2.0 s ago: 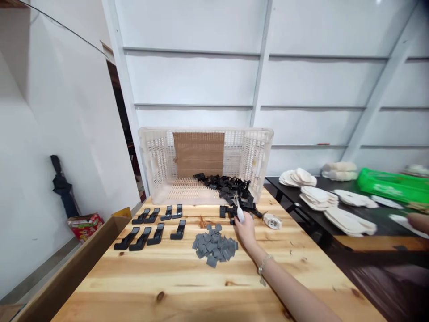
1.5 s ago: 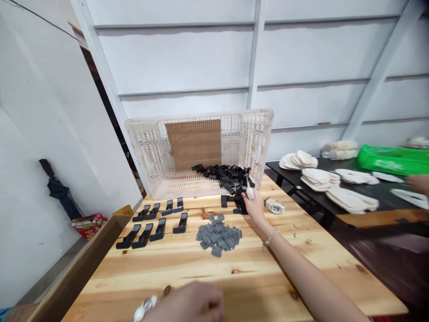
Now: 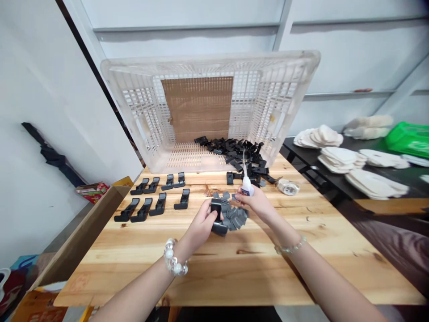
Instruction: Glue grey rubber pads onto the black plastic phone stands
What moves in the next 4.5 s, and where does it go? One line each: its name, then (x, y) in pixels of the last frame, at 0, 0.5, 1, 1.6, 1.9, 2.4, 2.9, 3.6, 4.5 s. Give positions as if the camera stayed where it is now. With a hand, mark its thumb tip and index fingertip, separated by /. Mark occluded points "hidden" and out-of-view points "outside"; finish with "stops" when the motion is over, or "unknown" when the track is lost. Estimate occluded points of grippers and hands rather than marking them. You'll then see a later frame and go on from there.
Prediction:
white glue bottle with blue label: (246, 185) (241, 191) (241, 191) (241, 195) (238, 200) (237, 203) (235, 200) (234, 199) (232, 204)
black plastic phone stand: (218, 217) (217, 212) (217, 209) (215, 212) (215, 208) (213, 206) (209, 205) (209, 204) (217, 214)
left hand: (220, 210)/(221, 205) (217, 210)/(217, 202) (219, 209)/(222, 201) (218, 208)/(225, 205) (221, 211)/(224, 205) (219, 209)/(220, 204) (220, 210)/(217, 202) (220, 210)/(217, 203) (222, 206)/(225, 213)
right hand: (233, 198)/(239, 194) (227, 205)/(230, 202) (226, 206)/(226, 200) (225, 207)/(227, 204) (223, 209)/(225, 207) (222, 211)/(225, 210) (222, 210)/(222, 206) (220, 213)/(220, 205) (217, 215)/(223, 213)

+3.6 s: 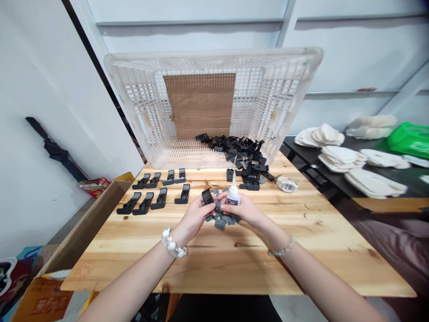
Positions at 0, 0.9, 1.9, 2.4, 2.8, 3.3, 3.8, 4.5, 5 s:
white glue bottle with blue label: (233, 194) (230, 198) (241, 179) (255, 176) (258, 182) stops
black plastic phone stand: (208, 199) (216, 208) (210, 203) (213, 207) (217, 213) stops
left hand: (219, 204)/(217, 198) (221, 201)/(224, 208) (214, 198)/(219, 201) (217, 202)/(222, 206) (222, 209)/(226, 214) stops
right hand: (219, 207)/(219, 200) (216, 209)/(222, 207) (238, 185)/(240, 180) (253, 175)/(257, 179) (254, 179)/(259, 178) stops

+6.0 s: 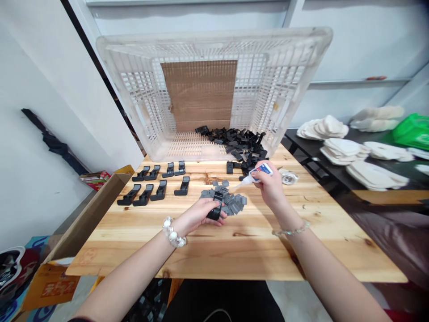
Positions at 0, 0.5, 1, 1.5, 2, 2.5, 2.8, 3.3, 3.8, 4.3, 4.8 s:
white glue bottle with blue label: (259, 174) (259, 173) (258, 173) (260, 173) (243, 171) (241, 182) (232, 190) stops
black plastic phone stand: (216, 206) (216, 206) (216, 206) (216, 205) (211, 194) (215, 194) (217, 197) (219, 201) stops
left hand: (222, 201)/(224, 206) (221, 202)/(224, 206) (220, 202)/(224, 206) (220, 201)/(224, 205) (215, 194)/(219, 192) (222, 195)/(222, 191) (224, 197)/(224, 196) (226, 200)/(225, 201) stops
right hand: (252, 174)/(258, 170) (252, 174)/(258, 170) (251, 174)/(257, 170) (254, 171)/(261, 168) (241, 178)/(245, 175) (226, 192)/(230, 188) (218, 196)/(224, 194) (222, 193)/(226, 192) stops

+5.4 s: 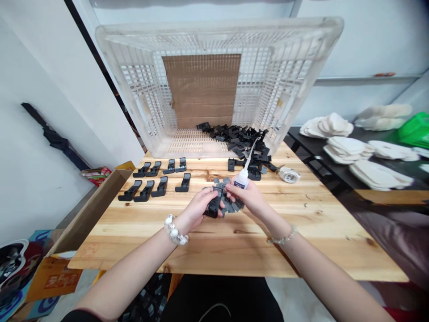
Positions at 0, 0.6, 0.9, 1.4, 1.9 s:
white glue bottle with blue label: (241, 180) (241, 179) (241, 179) (242, 178) (248, 174)
black plastic phone stand: (214, 203) (213, 203) (212, 203) (208, 198) (137, 198)
grey rubber pad: (218, 191) (217, 191) (215, 191) (210, 187) hidden
left hand: (221, 191)/(222, 195) (219, 191)/(222, 191) (219, 190)/(221, 190) (213, 187)/(213, 187) (146, 184)/(143, 176)
right hand: (225, 185)/(231, 189) (225, 185)/(231, 186) (225, 185)/(231, 187) (226, 184)/(232, 185) (233, 179)/(239, 181)

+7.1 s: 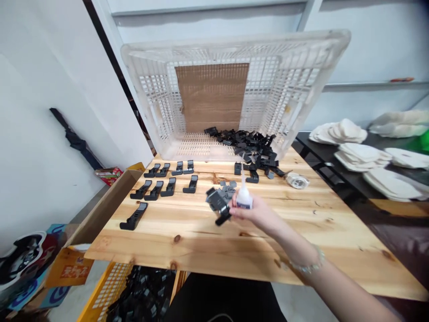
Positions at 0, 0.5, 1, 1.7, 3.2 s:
white glue bottle with blue label: (244, 198) (239, 227) (250, 198) (268, 187) (254, 190)
black plastic phone stand: (219, 207) (221, 235) (222, 237) (224, 247) (224, 204)
grey rubber pad: hidden hidden hidden (246, 203) (235, 201)
right hand: (230, 211)/(235, 205) (230, 243)/(234, 237) (247, 208)/(247, 204) (249, 201)/(255, 196) (237, 203)/(243, 196)

